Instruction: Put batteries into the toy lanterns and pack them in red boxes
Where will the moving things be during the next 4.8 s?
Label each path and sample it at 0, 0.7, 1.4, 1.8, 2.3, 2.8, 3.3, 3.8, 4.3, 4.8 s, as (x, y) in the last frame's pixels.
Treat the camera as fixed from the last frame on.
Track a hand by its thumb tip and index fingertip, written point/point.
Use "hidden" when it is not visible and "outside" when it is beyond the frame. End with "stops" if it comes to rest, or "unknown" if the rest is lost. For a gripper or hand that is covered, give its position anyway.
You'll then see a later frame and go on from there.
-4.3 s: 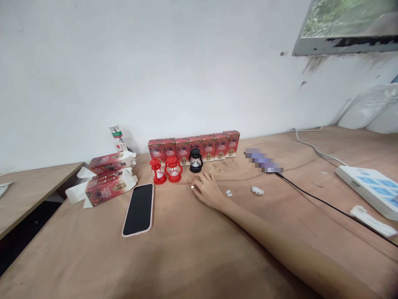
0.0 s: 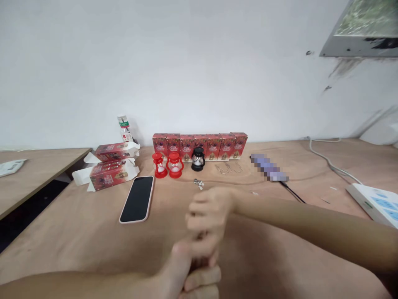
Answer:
black toy lantern: (198, 159) (196, 159) (211, 172) (196, 187) (172, 183) (183, 193) (185, 199) (183, 196) (184, 198) (184, 200)
silver button battery: hidden hidden hidden hidden hidden (199, 187) (192, 197) hidden hidden hidden
silver button battery: hidden hidden hidden hidden hidden hidden hidden (202, 189) (193, 196) (191, 198)
left hand: (219, 237)/(206, 273) (196, 195)/(199, 186) (199, 188)/(199, 188) (197, 204)/(189, 179) (183, 193)/(175, 181) (184, 199)/(184, 187) (181, 202)/(188, 191) (189, 203)/(183, 189) (190, 205)/(185, 190) (191, 206)/(187, 191)
right hand: (189, 238)/(180, 231) (198, 160)/(188, 164) (203, 176)/(211, 166) (188, 201)/(191, 180) (198, 188)/(198, 188) (201, 187)/(200, 188) (196, 196)/(192, 198) (204, 188)/(203, 190) (198, 196)/(194, 197) (196, 197)/(192, 198)

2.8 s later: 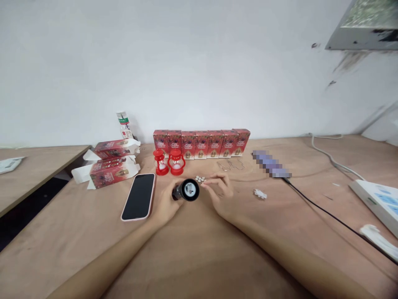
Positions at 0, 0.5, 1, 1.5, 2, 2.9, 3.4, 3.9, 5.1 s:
black toy lantern: (187, 190) (188, 196) (186, 193) (187, 196) (188, 197) (188, 197) (189, 197) (189, 190) (181, 183)
silver button battery: (202, 184) (195, 194) hidden hidden hidden hidden hidden hidden hidden
silver button battery: hidden hidden (204, 186) (196, 193) (194, 195) (193, 196) hidden hidden hidden
left hand: (186, 196)/(186, 184) (184, 200)/(190, 188) (192, 201)/(185, 186) (193, 202)/(188, 188) (193, 204)/(189, 189) (194, 203)/(189, 189) (190, 202)/(189, 188) (191, 196)/(188, 183) (190, 194)/(182, 181)
right hand: (204, 184)/(202, 185) (199, 193)/(195, 195) (206, 185)/(205, 187) (202, 193)/(197, 194) stops

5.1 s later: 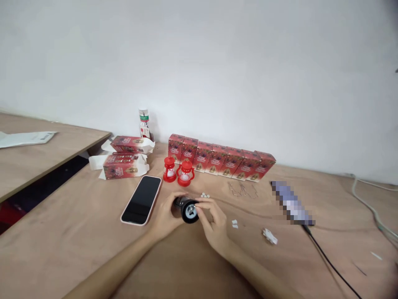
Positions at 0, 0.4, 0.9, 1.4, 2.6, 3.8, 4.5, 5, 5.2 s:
black toy lantern: (187, 209) (189, 211) (190, 201) (192, 207) (192, 207) (190, 203) (191, 205) stops
white battery cover: hidden hidden hidden (266, 233) (203, 206) (224, 222) (221, 218) (194, 210) (194, 209)
right hand: (201, 208)/(196, 209) (200, 212)/(196, 212) (209, 219)/(209, 202) (270, 241)/(264, 231) (209, 215)/(204, 214) (226, 225)/(217, 216) (225, 221)/(221, 224) (202, 215)/(198, 216) (200, 214)/(196, 216)

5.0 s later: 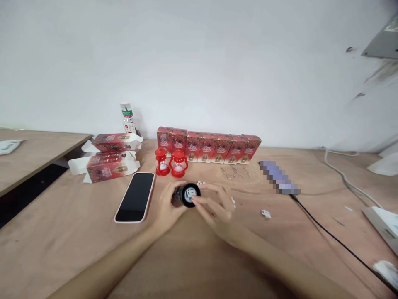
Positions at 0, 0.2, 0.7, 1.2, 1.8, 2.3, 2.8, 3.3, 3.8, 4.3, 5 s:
black toy lantern: (187, 195) (187, 194) (187, 194) (184, 195) (192, 203) (192, 203) (189, 195) (189, 195) stops
white battery cover: (190, 195) (190, 194) (190, 193) (188, 194) (201, 205) (200, 204) (192, 195) (192, 196) stops
white battery cover: hidden hidden hidden hidden (230, 197) (230, 197) (231, 197) (223, 187) stops
left hand: (192, 199)/(187, 185) (191, 199)/(187, 185) (188, 199)/(186, 186) (188, 201)/(185, 191) (189, 207)/(192, 196) (188, 206)/(190, 196) (189, 199)/(187, 185) (191, 200)/(188, 186) stops
right hand: (199, 199)/(194, 200) (197, 198)/(193, 200) (197, 196)/(191, 198) (191, 205)/(188, 198) (197, 212)/(199, 205) (197, 215)/(199, 204) (231, 202)/(227, 194) (233, 194)/(232, 192) (232, 199)/(232, 203) (233, 199)/(235, 205) (238, 201)/(238, 203)

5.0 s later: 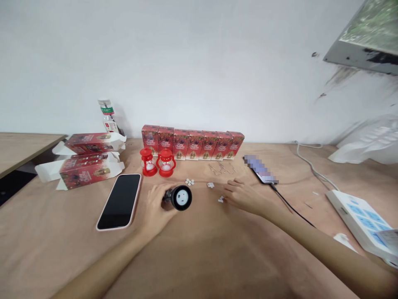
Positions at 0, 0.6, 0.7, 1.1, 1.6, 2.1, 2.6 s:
black toy lantern: (178, 198) (181, 200) (181, 199) (180, 198) (180, 198) (182, 201) (183, 205)
white battery cover: (182, 198) (187, 200) (187, 200) (186, 198) (187, 199) (189, 202) (191, 206)
small white plastic tab: (221, 200) (197, 196) (193, 198) (189, 192) (188, 194) (192, 197) hidden
right hand: (225, 196)/(225, 198) (198, 196)/(195, 197) (196, 197)/(191, 197) (195, 193)/(186, 192) (193, 198)/(182, 194) (195, 197)/(190, 190) (196, 201)/(191, 199)

